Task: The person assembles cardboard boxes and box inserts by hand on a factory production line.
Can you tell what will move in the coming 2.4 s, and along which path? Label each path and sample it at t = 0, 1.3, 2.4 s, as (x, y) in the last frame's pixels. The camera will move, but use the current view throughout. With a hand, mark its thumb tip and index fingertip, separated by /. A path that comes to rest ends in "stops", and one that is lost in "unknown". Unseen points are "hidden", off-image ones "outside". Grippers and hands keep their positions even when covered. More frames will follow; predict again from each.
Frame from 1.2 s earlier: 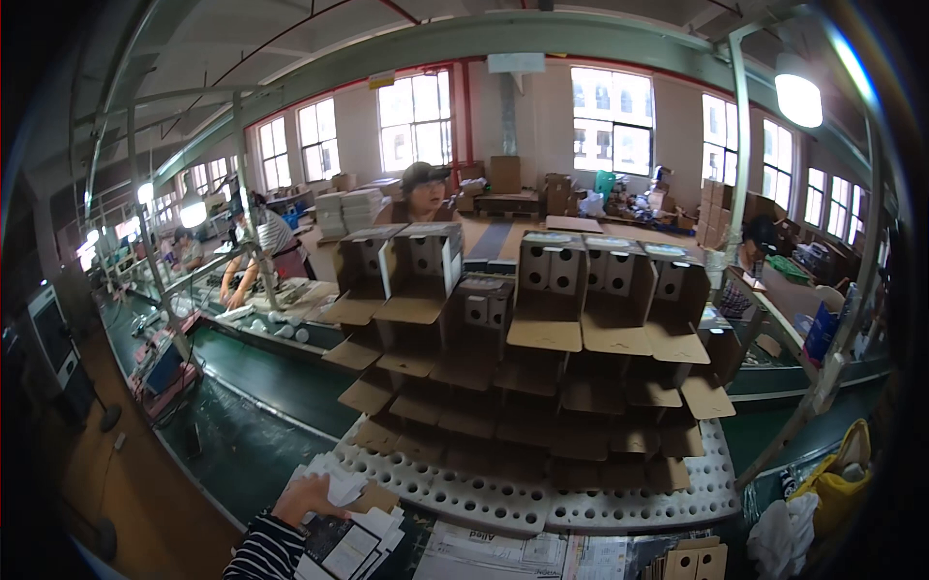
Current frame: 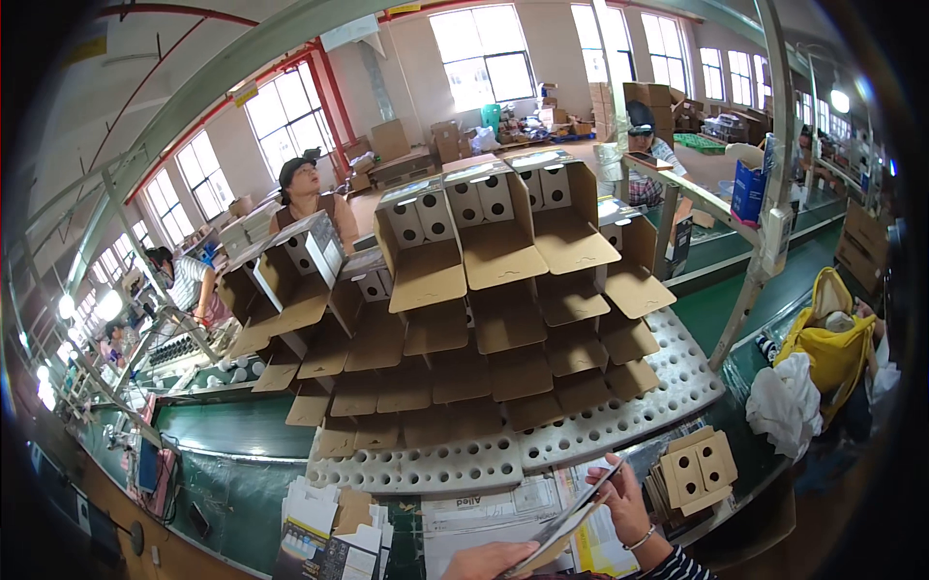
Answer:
brown cardboard insert with round holes: (698, 468) (696, 471) (550, 547)
left hand: (527, 576)/(534, 554) (547, 560)/(543, 468) outside/(520, 516)
right hand: (599, 487)/(604, 462) (690, 520)/(686, 464) outside/(543, 531)

